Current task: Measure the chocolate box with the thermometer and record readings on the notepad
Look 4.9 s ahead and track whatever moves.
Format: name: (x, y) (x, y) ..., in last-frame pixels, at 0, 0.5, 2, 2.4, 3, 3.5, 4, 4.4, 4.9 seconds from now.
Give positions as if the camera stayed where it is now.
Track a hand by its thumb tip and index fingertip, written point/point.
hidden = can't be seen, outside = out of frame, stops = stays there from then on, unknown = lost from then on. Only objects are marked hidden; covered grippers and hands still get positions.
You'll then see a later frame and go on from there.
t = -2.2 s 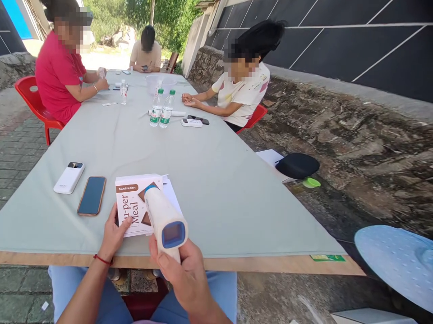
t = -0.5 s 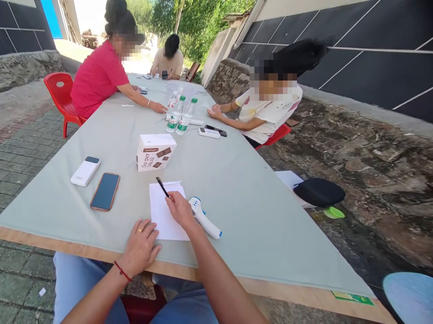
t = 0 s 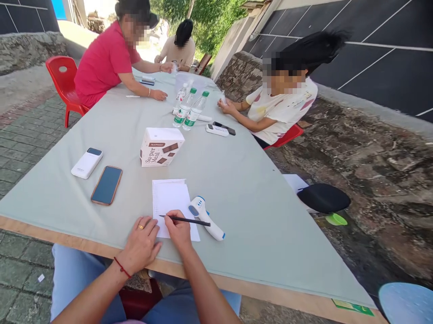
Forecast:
black pen: (185, 220) (180, 221) (181, 221) (182, 221) (182, 220) (181, 221) (183, 220) (191, 224) (167, 191)
right hand: (166, 215)/(166, 216) (162, 217)/(163, 220) (163, 218)/(163, 220) (164, 217)/(164, 219) (165, 217)/(165, 219) (165, 217)/(165, 219) (166, 217)/(166, 219) (173, 214)/(171, 214) (175, 190)/(171, 187)

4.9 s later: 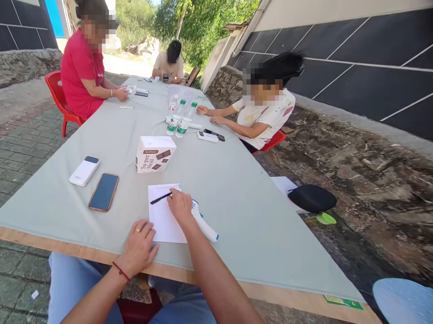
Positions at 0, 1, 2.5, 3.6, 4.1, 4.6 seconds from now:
white chocolate Super Meal box: (155, 154) (153, 152) (153, 203) (153, 203) (142, 179) (160, 156)
white and blue infrared thermometer: (204, 223) (181, 223) hidden (203, 211) (201, 205) (194, 206)
black pen: (163, 197) (171, 185) stops
left hand: (155, 244)/(158, 237) (149, 166)/(137, 154) (144, 211)/(139, 199) (141, 211)/(137, 200) (132, 189)/(125, 180) (147, 166)/(142, 156)
right hand: (171, 196)/(167, 193) (179, 234)/(179, 221) unknown

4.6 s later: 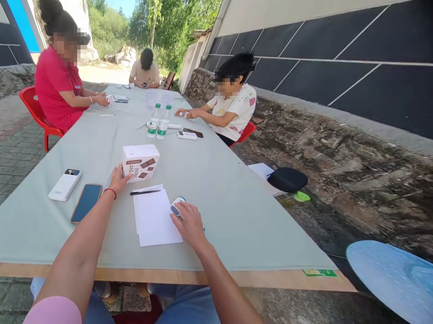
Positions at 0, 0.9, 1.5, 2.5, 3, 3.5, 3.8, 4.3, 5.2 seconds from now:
white and blue infrared thermometer: (178, 207) (190, 220) stops
black pen: (145, 192) (164, 228) (159, 232) (159, 231) (160, 230) (161, 231) (162, 230) (162, 230) (174, 235)
left hand: (131, 173)/(125, 164) (147, 251)/(149, 244) (147, 251)/(150, 240) (146, 252)/(151, 239) (146, 251)/(151, 240) stops
right hand: (173, 214)/(173, 205) (155, 222)/(154, 222) (148, 231)/(147, 232) (148, 232)/(147, 233) (149, 231)/(147, 232) (149, 231)/(148, 233) (150, 230)/(149, 232) (150, 231)/(149, 233) (158, 222)/(155, 222)

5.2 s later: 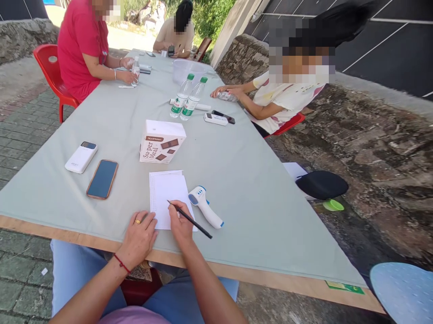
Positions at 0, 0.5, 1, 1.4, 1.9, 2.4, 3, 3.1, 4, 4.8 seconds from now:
white chocolate Super Meal box: (162, 142) (162, 142) (159, 154) (156, 167) (158, 186) (158, 186) (157, 186) (157, 185) (155, 134) (156, 138)
white and blue infrared thermometer: (205, 207) (205, 207) (196, 199) (195, 210) (169, 222) (169, 222) (193, 210) (206, 206) (245, 243) (212, 219)
black pen: (190, 220) (162, 179) (161, 173) stops
left hand: (155, 229)/(160, 222) (150, 222)/(152, 215) unknown
right hand: (172, 205)/(168, 204) (177, 185)/(180, 176) (194, 207)/(199, 201) (186, 225)/(179, 220) (162, 224)/(157, 232) (160, 224)/(156, 231) (178, 217)/(168, 220) (184, 216)/(173, 219) (219, 252)/(208, 248) (195, 225)/(187, 222)

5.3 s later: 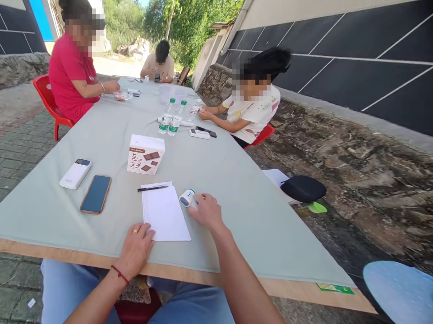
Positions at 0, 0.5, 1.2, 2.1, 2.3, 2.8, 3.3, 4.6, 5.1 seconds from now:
white and blue infrared thermometer: (189, 199) (196, 207) stops
black pen: (153, 188) (153, 189) (174, 222) (169, 222) stops
right hand: (190, 205)/(191, 199) (161, 195)/(160, 196) (155, 221)/(157, 222) (155, 222)/(156, 225) stops

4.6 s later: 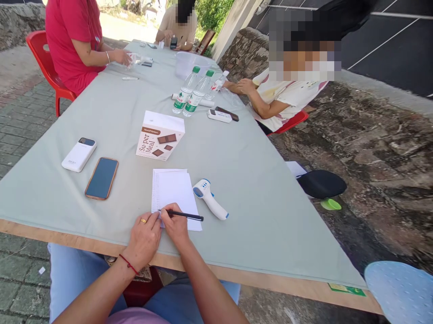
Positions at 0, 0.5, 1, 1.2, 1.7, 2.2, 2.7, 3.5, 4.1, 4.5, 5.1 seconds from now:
white chocolate Super Meal box: (160, 136) (160, 136) (160, 136) (160, 136) (160, 136) (160, 136) (160, 136) (153, 137) (148, 138) (154, 141) (160, 148)
white and blue infrared thermometer: (210, 198) (210, 198) (210, 198) (210, 198) (210, 198) (210, 198) (210, 198) (206, 170) (210, 171) (192, 157) (178, 165)
black pen: (181, 214) (182, 214) (183, 214) (183, 215) (186, 215) (184, 214) (171, 186) (176, 176) stops
right hand: (163, 210)/(164, 213) (164, 210)/(165, 213) (165, 210)/(165, 213) (165, 209)/(165, 213) (166, 209)/(167, 213) (167, 209)/(168, 212) (181, 189)/(181, 180) (197, 178)/(206, 171) (189, 179)/(187, 175) (181, 166)/(171, 170) (169, 171)/(163, 180)

